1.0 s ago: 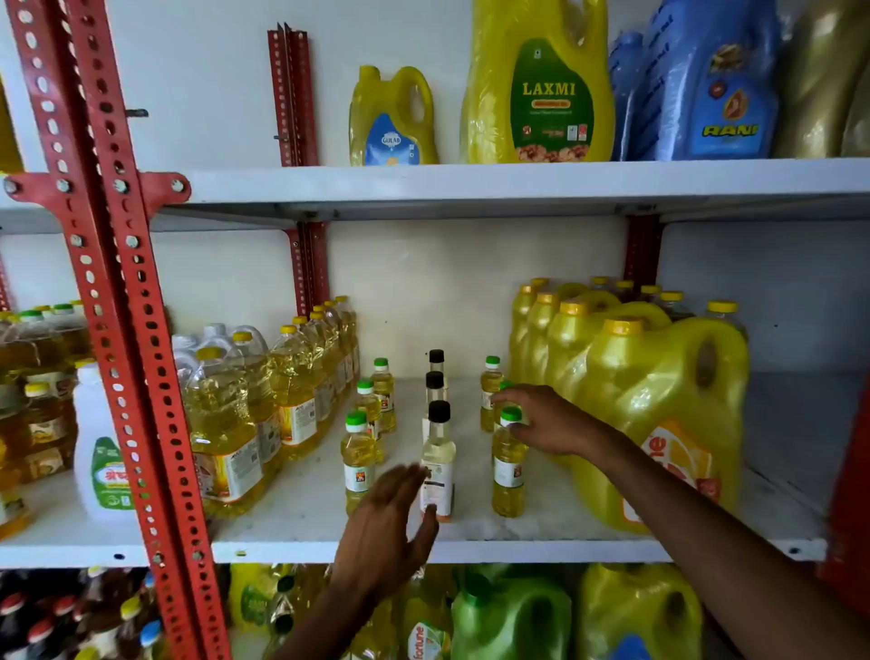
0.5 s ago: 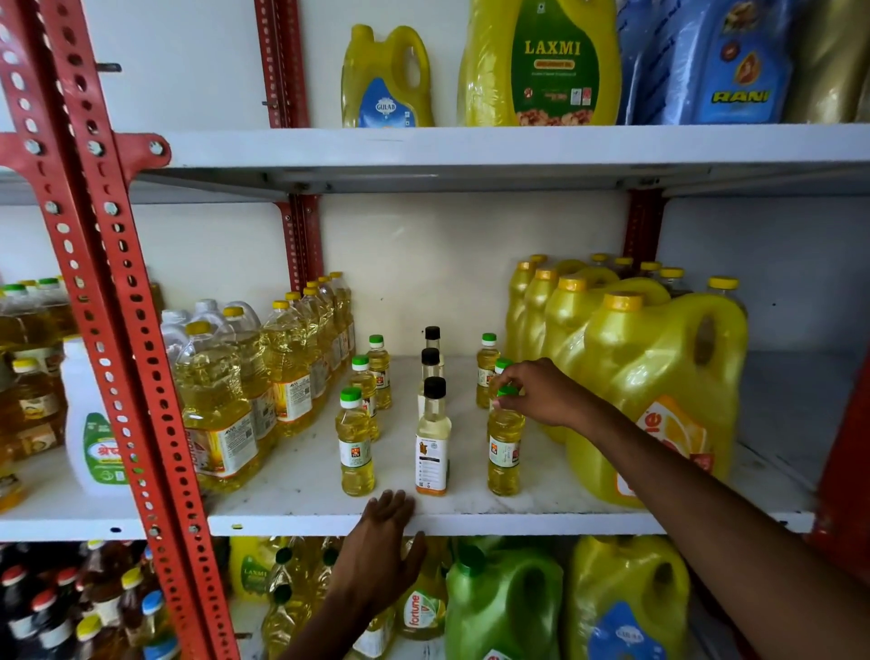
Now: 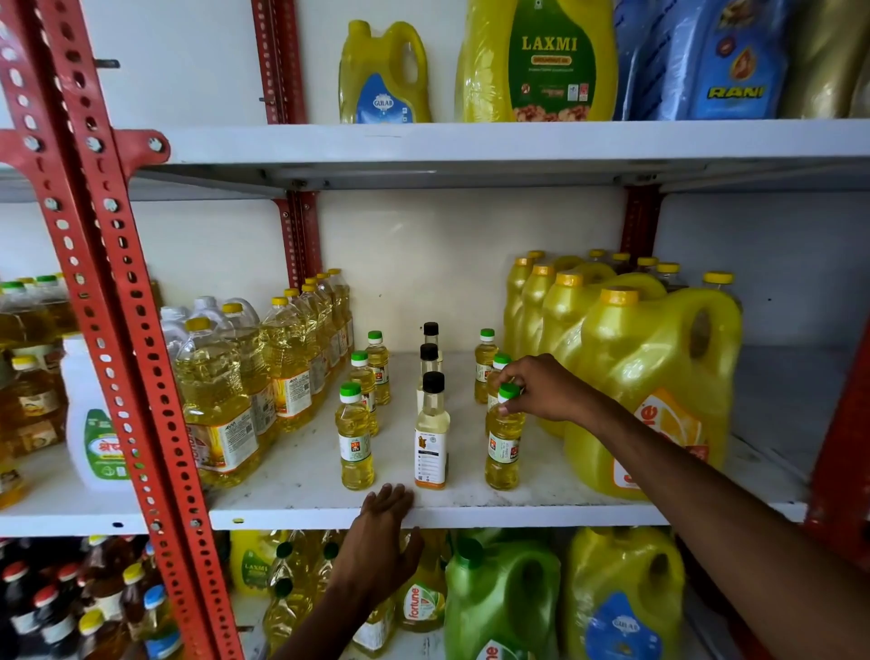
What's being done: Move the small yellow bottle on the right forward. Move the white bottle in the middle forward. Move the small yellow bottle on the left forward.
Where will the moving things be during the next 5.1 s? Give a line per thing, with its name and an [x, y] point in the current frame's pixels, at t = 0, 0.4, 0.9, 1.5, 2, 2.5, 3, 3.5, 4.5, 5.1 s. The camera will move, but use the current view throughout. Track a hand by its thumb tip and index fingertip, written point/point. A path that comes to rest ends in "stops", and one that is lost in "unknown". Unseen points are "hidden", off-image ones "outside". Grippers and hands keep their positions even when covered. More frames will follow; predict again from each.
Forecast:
small yellow oil bottle with green cap: [503, 440] [512, 449] stops
white-labelled bottle with black cap: [431, 435] [431, 435] [431, 435] [431, 436] [435, 437] [435, 447] stops
left hand: [423, 528]/[411, 478] [421, 530]/[410, 481] [419, 533]/[404, 482] [396, 535]/[393, 483] [392, 536]/[392, 484] [394, 538]/[391, 484] [394, 538]/[392, 483] [333, 528]/[320, 479] [324, 534]/[317, 479] [322, 537]/[318, 479]
right hand: [503, 415]/[497, 392] [505, 420]/[503, 393] [502, 426]/[500, 386] [432, 394]/[416, 380] [424, 406]/[421, 382] [421, 413]/[424, 392] [422, 415]/[423, 393] [365, 401]/[354, 364] [341, 415]/[341, 395] [335, 421]/[335, 402]

